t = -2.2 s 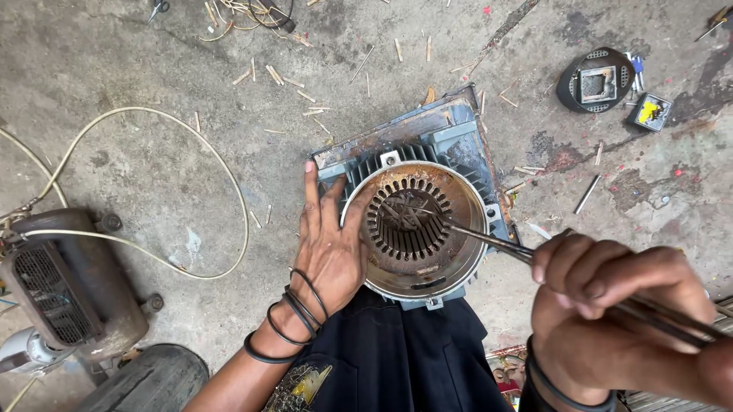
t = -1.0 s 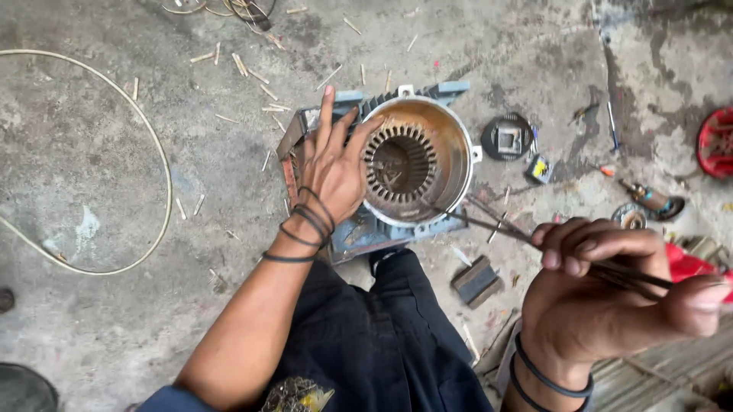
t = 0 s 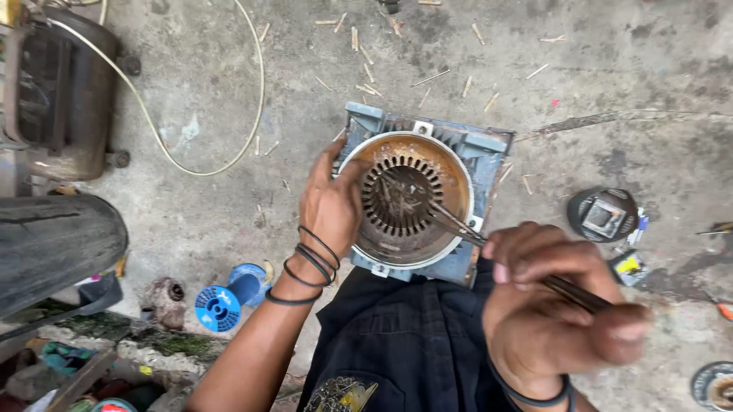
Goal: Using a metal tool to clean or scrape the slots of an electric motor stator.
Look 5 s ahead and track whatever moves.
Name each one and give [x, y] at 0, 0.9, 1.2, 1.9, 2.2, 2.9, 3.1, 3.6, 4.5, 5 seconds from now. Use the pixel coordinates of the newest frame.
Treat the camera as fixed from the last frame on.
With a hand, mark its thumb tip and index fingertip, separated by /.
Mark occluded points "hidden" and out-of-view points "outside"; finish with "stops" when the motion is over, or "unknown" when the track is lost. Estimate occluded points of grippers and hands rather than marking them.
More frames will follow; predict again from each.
long bent metal scraping rod: [518, 263] [536, 175] [529, 163] [524, 160] [516, 150] [465, 121] [453, 110] [383, 60] [388, 71] [380, 78]
left hand: [355, 182]/[367, 165] [362, 214]/[371, 192] [368, 190]/[342, 166] [359, 194]/[342, 164] [358, 195]/[342, 168] [369, 170]/[348, 160] [370, 168]/[357, 149] [384, 190]/[383, 179] [365, 179]/[361, 139] [361, 167]/[361, 135]
right hand: [656, 337]/[524, 281] [652, 198]/[535, 189] [639, 173]/[535, 189] [634, 164]/[532, 179] [588, 136]/[528, 173] [530, 92]/[494, 132] [512, 77]/[473, 119] outside/[395, 48] outside/[391, 40] outside/[381, 35]

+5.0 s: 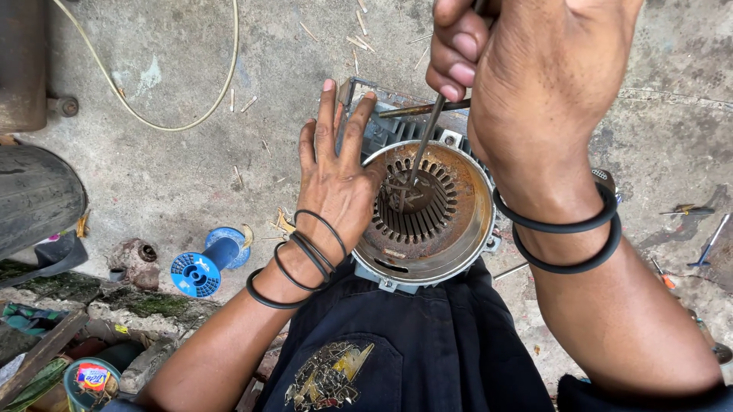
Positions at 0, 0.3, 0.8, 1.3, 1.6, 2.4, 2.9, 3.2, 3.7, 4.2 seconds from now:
long bent metal scraping rod: [452, 71] [449, 75] [441, 84] [428, 76] [430, 78] [413, 79] [409, 77] [409, 76] [503, 90] [490, 92]
electric motor stator in finned housing: [418, 204] [419, 203] [418, 201] [418, 199] [419, 200] [416, 200] [416, 199] [418, 200] [427, 205] [434, 202]
left hand: [379, 165]/[385, 129] [383, 169]/[392, 132] [381, 166]/[390, 134] [376, 163]/[375, 134] [380, 167]/[389, 149] [383, 161]/[381, 142] [373, 158]/[372, 137] [375, 159]/[379, 136] [337, 154]/[357, 63] [365, 167]/[368, 86]
right hand: outside/[467, 13] outside/[456, 12] outside/[472, 34] outside/[451, 21] outside/[451, 19] outside/[438, 28] outside/[425, 24] outside/[437, 19] outside/[576, 51] outside/[539, 47]

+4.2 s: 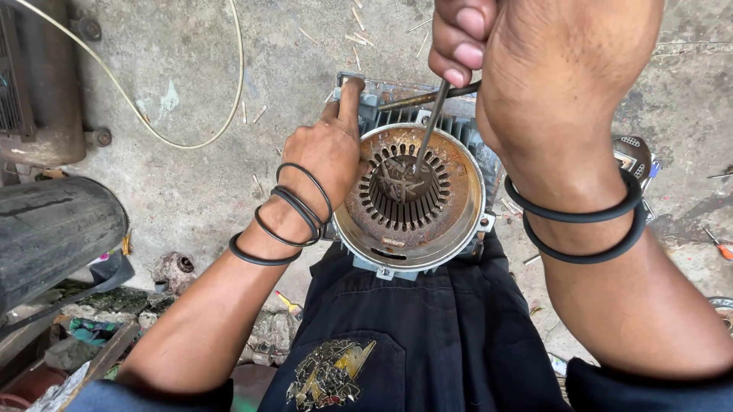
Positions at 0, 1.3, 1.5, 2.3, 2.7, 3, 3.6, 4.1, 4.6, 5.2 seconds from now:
long bent metal scraping rod: [451, 71] [432, 76] [427, 74] [438, 60] [430, 53] [414, 49] [476, 61] [425, 7] outside outside
electric motor stator in finned housing: [408, 190] [397, 188] [393, 188] [385, 182] [376, 176] [381, 179] [390, 173] [366, 156] [365, 145] [353, 135]
left hand: [355, 164]/[352, 81] [352, 161]/[349, 82] [354, 163]/[349, 83] [352, 162]/[345, 83] [346, 158]/[341, 80] [346, 163]/[342, 86] [369, 192]/[318, 102] [369, 176]/[328, 103] [365, 166]/[333, 111] [362, 155]/[334, 105]
right hand: outside/[496, 20] outside/[446, 50] outside/[442, 55] outside/[459, 38] outside/[460, 57] outside/[426, 63] unknown

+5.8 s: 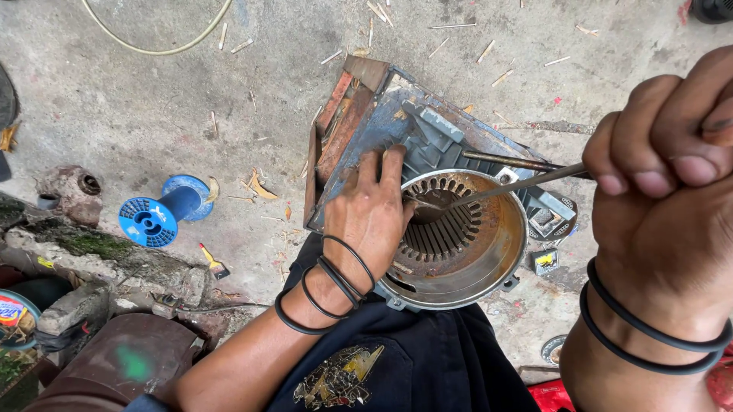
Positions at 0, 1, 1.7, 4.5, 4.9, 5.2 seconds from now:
long bent metal scraping rod: [613, 162] [606, 161] [625, 179] [358, 160] [374, 177] [369, 181]
electric motor stator in finned housing: [449, 225] [448, 222] [447, 222] hidden hidden [355, 208]
right hand: outside/[726, 147] outside/[705, 163] unknown

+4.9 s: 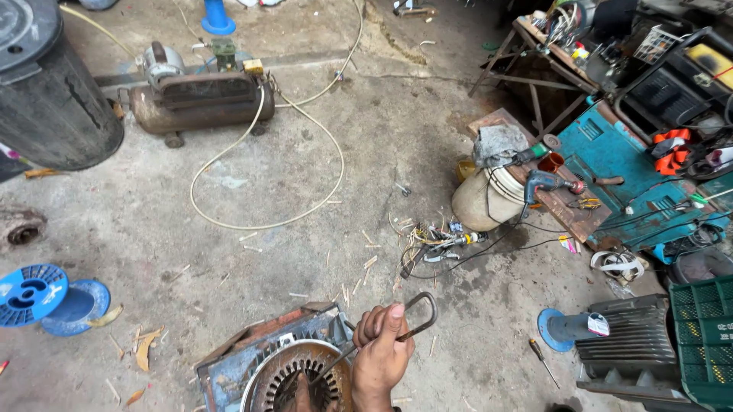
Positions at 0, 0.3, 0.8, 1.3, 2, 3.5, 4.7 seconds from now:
long bent metal scraping rod: [376, 338] [396, 327] [383, 314] [378, 346] [350, 343] [345, 335] [335, 362]
electric motor stator in finned housing: hidden [309, 371] [311, 369] [316, 367] [316, 370] [315, 364] [315, 356]
right hand: [402, 308]/[380, 333] [425, 315]/[399, 336] [403, 295]/[385, 325] [392, 346]/[378, 349] [392, 345]/[392, 341] [372, 315]/[364, 334] [369, 385]/[367, 368]

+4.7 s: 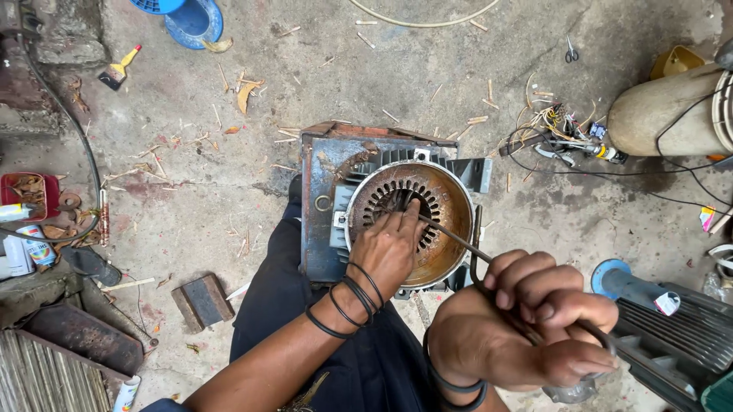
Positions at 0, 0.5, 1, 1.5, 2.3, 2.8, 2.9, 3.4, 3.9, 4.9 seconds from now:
long bent metal scraping rod: [515, 288] [533, 286] [472, 286] [441, 286] [513, 330] [474, 315] [464, 316] [489, 333] [505, 264] [537, 251]
electric motor stator in finned housing: [408, 222] [404, 226] [371, 226] [368, 227] [400, 241] [400, 243] [397, 243] [383, 238] [388, 235] [395, 234]
left hand: [421, 224]/[411, 200] [420, 227]/[411, 204] [382, 243]/[377, 225] [374, 240]/[374, 229] [412, 242]/[410, 222] [406, 256]/[400, 228] [396, 253]/[398, 234] [409, 258]/[410, 241] [393, 258]/[401, 214] [389, 239]/[399, 214]
right hand: [608, 376]/[552, 315] [638, 366]/[553, 317] unknown

